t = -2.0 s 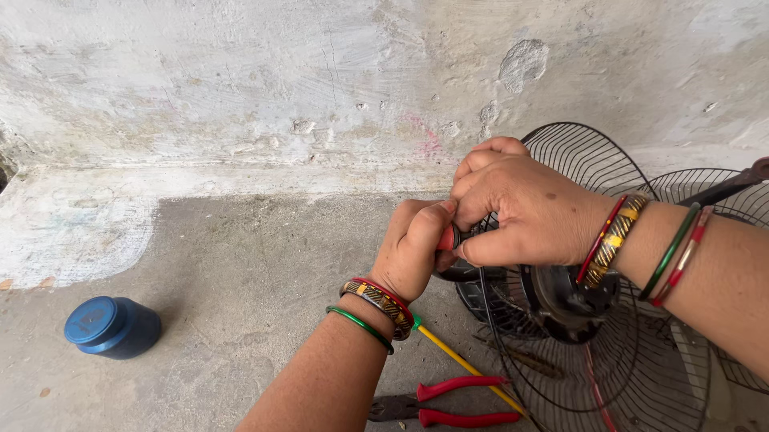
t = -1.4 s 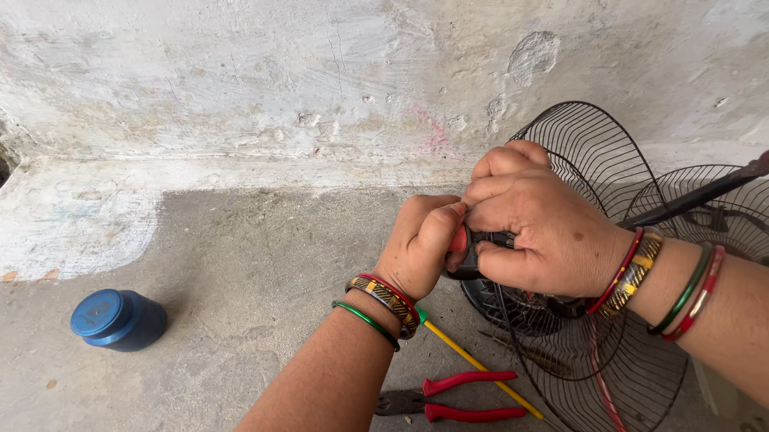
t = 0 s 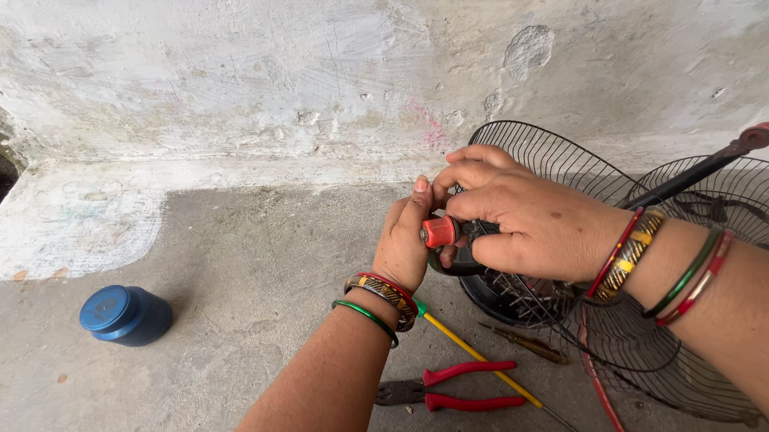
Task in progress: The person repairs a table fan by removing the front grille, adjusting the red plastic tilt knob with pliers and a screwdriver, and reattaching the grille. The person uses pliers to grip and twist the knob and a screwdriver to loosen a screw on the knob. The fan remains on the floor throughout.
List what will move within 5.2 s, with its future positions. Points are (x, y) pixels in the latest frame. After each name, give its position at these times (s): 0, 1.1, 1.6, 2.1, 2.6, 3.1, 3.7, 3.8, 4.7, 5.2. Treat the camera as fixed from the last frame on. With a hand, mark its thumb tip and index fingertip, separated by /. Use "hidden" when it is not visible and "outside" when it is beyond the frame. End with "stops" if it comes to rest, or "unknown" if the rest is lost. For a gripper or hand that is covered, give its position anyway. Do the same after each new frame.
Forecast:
black table fan with wire grille and red knobs: (562, 274) (561, 234) (556, 218) (558, 221) (561, 229) (548, 229) (552, 235) (552, 233) (547, 231) (555, 229)
red-handled pliers: (440, 389) (440, 389) (440, 389) (440, 389) (440, 389) (440, 389) (440, 389) (439, 386) outside (567, 360)
left hand: (418, 180)/(451, 203) (441, 205)/(445, 174) (431, 212)/(450, 185) (430, 226)/(457, 194) (482, 164)/(474, 167) (498, 179)/(462, 162) (491, 182)/(466, 163) (490, 181)/(464, 161) (439, 154)/(460, 161) (392, 129)/(429, 157)
right hand: (477, 247)/(449, 244) (449, 241)/(455, 214) (461, 234)/(462, 200) (464, 244)/(464, 207) (470, 270)/(507, 185) (478, 375)/(449, 343) (451, 377)/(456, 357) (449, 418)/(447, 364) outside/(478, 428) (595, 411)/(566, 359)

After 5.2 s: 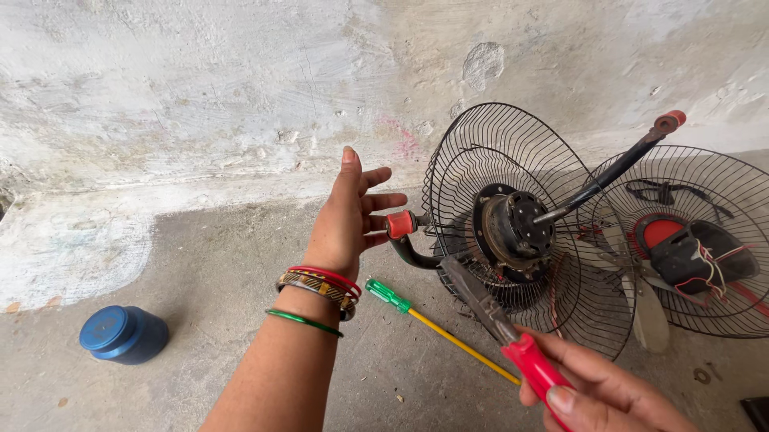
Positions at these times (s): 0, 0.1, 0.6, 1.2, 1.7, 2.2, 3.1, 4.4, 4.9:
red-handled pliers: (517, 343) (534, 325) (529, 252) (516, 242) (526, 209) (498, 248) (500, 257) (529, 196) (526, 190)
left hand: (348, 152)/(391, 173) (371, 164)/(385, 181) (403, 211)/(413, 202) (423, 193)/(413, 186) (404, 196)/(406, 187) (395, 181)/(404, 193) (391, 178)/(405, 187) (402, 189)/(417, 189) (399, 188)/(415, 187)
right hand: (560, 393)/(536, 348) (562, 385)/(552, 321) (504, 328)/(511, 241) (504, 339)/(498, 263) (541, 281)/(478, 267) (509, 323)/(478, 286) (495, 313)/(476, 303) (515, 287)/(504, 250) (516, 285)/(513, 255)

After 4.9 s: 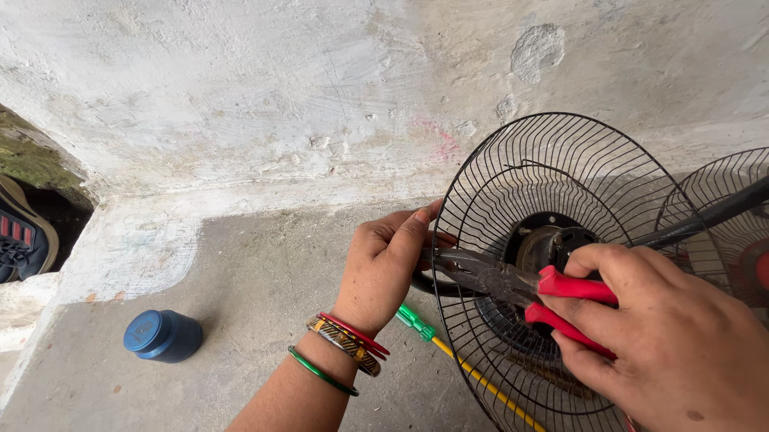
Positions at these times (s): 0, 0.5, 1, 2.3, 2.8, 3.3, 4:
black table fan with wire grille and red knobs: (556, 264) (554, 266) (554, 266) (543, 268) (538, 260) (539, 254) (552, 260)
red-handled pliers: (543, 295) (546, 278) (545, 278) (541, 275) (550, 286) (542, 285) (556, 275)
left hand: (420, 215)/(443, 209) (420, 215)/(443, 209) (420, 215)/(444, 216) (482, 272)/(499, 238) (475, 288)/(494, 247) (367, 177)/(403, 157) (394, 179)/(435, 164)
right hand: (563, 338)/(561, 300) (586, 329)/(579, 291) (576, 325)/(567, 283) (583, 331)/(581, 300) (652, 225)/(587, 314) (594, 257)/(559, 308) (600, 252)/(570, 302)

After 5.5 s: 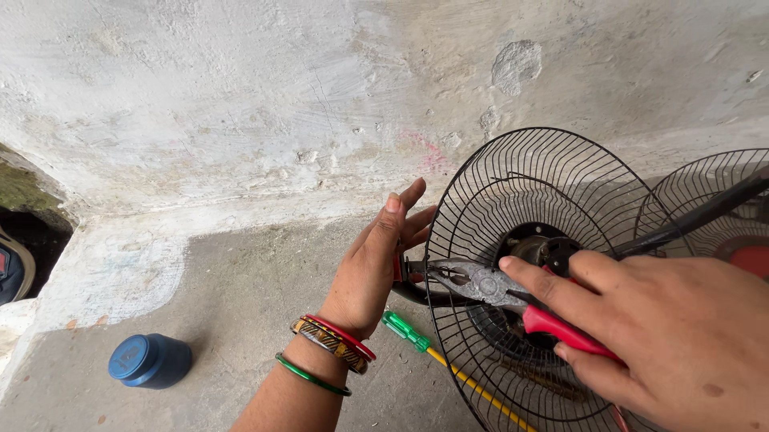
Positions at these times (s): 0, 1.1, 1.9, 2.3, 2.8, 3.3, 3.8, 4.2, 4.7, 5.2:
black table fan with wire grille and red knobs: (544, 271) (543, 291) (532, 284) (531, 276) (545, 276) (552, 283) (550, 279) (549, 284) stops
red-handled pliers: (535, 306) hidden outside outside outside outside stops
left hand: (391, 197)/(420, 182) (424, 219)/(443, 205) (410, 213)/(439, 196) (410, 238)/(438, 191) (405, 240)/(434, 199) (406, 242)/(425, 203) (401, 237)/(423, 198) (401, 239)/(428, 199) (405, 240)/(434, 200) (406, 235)/(429, 197)
right hand: (568, 352)/(514, 263) outside outside/(436, 427) (434, 333)/(434, 310) (437, 324)/(436, 309) (595, 353)/(599, 348) outside outside outside outside/(664, 431)

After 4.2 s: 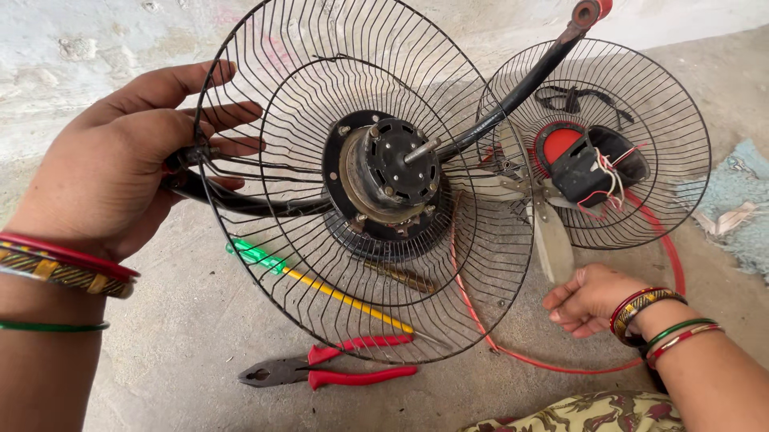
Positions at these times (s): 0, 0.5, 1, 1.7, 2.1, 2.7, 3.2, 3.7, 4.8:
black table fan with wire grille and red knobs: (387, 168) (390, 169) (390, 166) (386, 165) (357, 163) (371, 162) (393, 172) (375, 150) (364, 145)
left hand: (192, 123)/(229, 71) (196, 122)/(236, 71) (196, 116)/(230, 68) (212, 118)/(246, 59) (218, 127)/(239, 49) (243, 123)/(229, 59) (199, 108)/(195, 74) (180, 106)/(172, 42) (178, 94)/(182, 62)
right hand: (552, 314)/(549, 309) (533, 299)/(528, 297) (516, 307)/(500, 297) (508, 271)/(512, 245) (237, 249)/(236, 141) (275, 235)/(258, 188) (306, 185)/(291, 174) (273, 118)/(263, 95) (268, 197)/(293, 171)

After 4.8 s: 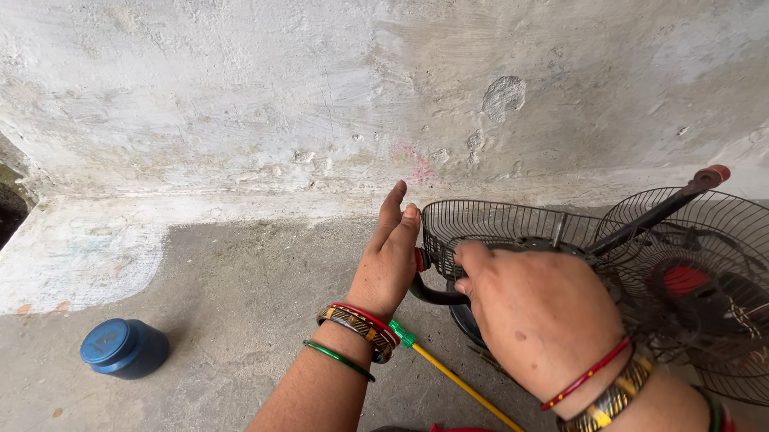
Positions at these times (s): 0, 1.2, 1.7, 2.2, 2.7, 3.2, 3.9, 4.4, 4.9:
black table fan with wire grille and red knobs: (535, 264) (539, 239) (545, 253) (544, 248) (545, 261) (537, 257) (535, 260) (536, 253) (539, 252)
left hand: (410, 211)/(399, 184) (436, 228)/(434, 211) (451, 224)/(462, 202) (445, 224)/(454, 208) (442, 231)/(450, 213) (418, 212)/(461, 221) (437, 213)/(468, 223) (444, 213)/(463, 226) (451, 207)/(472, 219)
right hand: (465, 289)/(479, 273) (509, 334)/(502, 283) (474, 306)/(473, 252) (474, 302)/(468, 260) (484, 335)/(478, 302) (467, 302)/(463, 294) (474, 314)/(469, 294) (454, 322)/(461, 298) (497, 321)/(500, 292)

